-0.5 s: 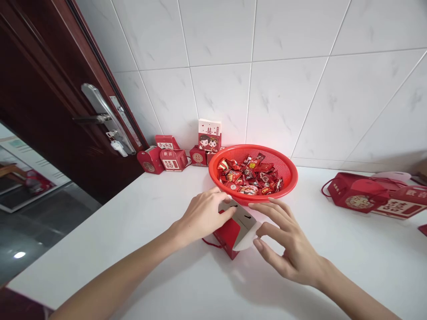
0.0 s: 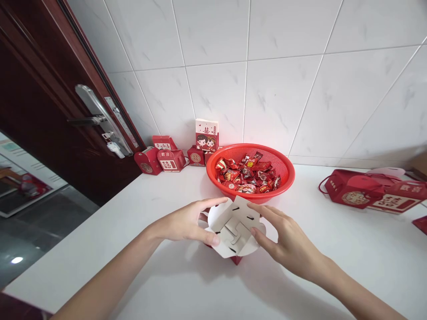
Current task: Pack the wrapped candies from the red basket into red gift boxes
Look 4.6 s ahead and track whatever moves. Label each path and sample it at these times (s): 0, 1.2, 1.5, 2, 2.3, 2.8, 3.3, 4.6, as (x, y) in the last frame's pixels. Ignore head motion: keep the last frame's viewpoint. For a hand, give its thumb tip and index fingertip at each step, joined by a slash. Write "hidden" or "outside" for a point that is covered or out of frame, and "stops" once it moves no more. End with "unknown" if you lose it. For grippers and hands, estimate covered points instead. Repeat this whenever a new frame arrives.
red gift box with white interior: (234, 231) (240, 246) (244, 248) (249, 242) (251, 238) (258, 237) (249, 237) (244, 238)
left hand: (221, 244)/(230, 199) (242, 279)/(214, 210) (249, 280)/(220, 212) (250, 274)/(231, 210) (248, 260)/(240, 213) (234, 177)/(237, 179) (232, 185)/(244, 180) (249, 152)/(248, 151)
right hand: (253, 226)/(244, 204) (261, 232)/(251, 207) (260, 228)/(252, 208) (266, 208)/(263, 208) (263, 224)/(258, 215) (268, 210)/(263, 206) (253, 245)/(248, 238) (259, 152)/(260, 155)

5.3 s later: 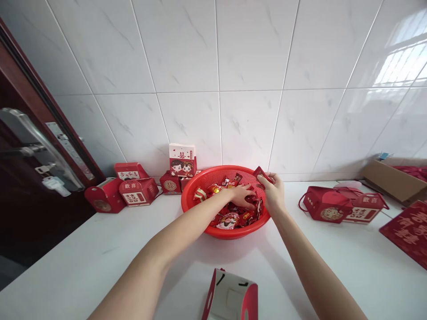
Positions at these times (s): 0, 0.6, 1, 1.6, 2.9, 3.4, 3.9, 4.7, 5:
bunch of red wrapped candies: (261, 175) (259, 176) (260, 177) (259, 175) (247, 178) (251, 179) (254, 178) stops
right hand: (257, 174)/(264, 176) (255, 176)/(260, 176) (252, 176)/(256, 177) (251, 174)/(252, 177) (242, 184)/(244, 175) (243, 178)/(245, 176) (247, 177)/(250, 175) stops

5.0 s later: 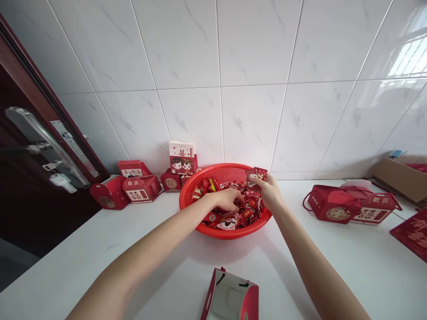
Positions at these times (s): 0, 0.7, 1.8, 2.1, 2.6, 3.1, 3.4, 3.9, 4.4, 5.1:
left hand: (236, 210)/(245, 208) (242, 211)/(246, 209) (236, 184)/(237, 183) (226, 188)/(229, 183) (231, 199)/(235, 199) (229, 220)/(238, 206) (231, 212)/(237, 210) (237, 208)/(244, 204) (231, 195)/(242, 184) unknown

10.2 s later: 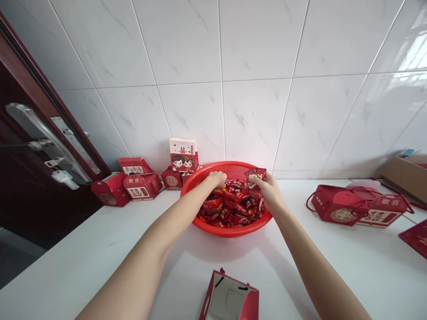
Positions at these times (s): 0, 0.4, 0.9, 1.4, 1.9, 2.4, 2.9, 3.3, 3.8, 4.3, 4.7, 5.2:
bunch of red wrapped candies: (256, 176) (256, 176) (257, 176) (261, 174) (254, 174) (247, 178) (250, 175) (253, 174) stops
red candy packet with white dots: hidden hidden hidden (243, 182) (229, 171) (230, 181) (230, 178) (234, 181) (228, 185) (228, 185) (227, 186) (231, 189)
left hand: (234, 183)/(231, 182) (215, 209)/(222, 195) (233, 193)/(234, 194) (248, 187)/(244, 186) (237, 172)/(236, 179) (240, 181)/(237, 180) (238, 180)/(236, 177) (239, 180)/(236, 174) (243, 189)/(238, 183) (244, 194)/(237, 176) (243, 195)/(237, 176) (240, 184)/(234, 188)
right hand: (248, 175)/(252, 175) (248, 175)/(251, 175) (249, 175)/(252, 174) (253, 172)/(256, 173) (247, 174)/(249, 171) (239, 183)/(241, 176) (240, 182)/(242, 175) (243, 190)/(244, 175) (237, 193)/(242, 179) (237, 192)/(245, 179) (237, 193)/(243, 181) (239, 194)/(245, 184)

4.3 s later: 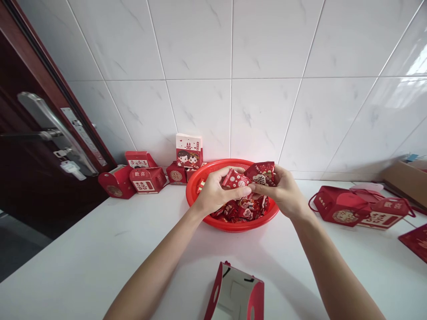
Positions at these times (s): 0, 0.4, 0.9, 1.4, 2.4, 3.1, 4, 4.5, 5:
bunch of red wrapped candies: (261, 174) (260, 175) (262, 174) (256, 176) (253, 176) (252, 177) (248, 173) (245, 173) (243, 173)
left hand: (252, 190)/(245, 173) (251, 192)/(244, 173) (250, 180)/(243, 184) (248, 182)/(241, 184) (244, 176)/(240, 177) (240, 172)/(236, 179) (237, 171)/(234, 180) (235, 169)/(234, 177) (231, 169)/(233, 175)
right hand: (246, 188)/(253, 176) (246, 189)/(251, 178) (249, 190)/(253, 180) (249, 175)/(247, 177) (247, 181)/(242, 174) (246, 190)/(246, 176) (254, 173)/(251, 165) (251, 170)/(249, 170) (239, 183)/(242, 169)

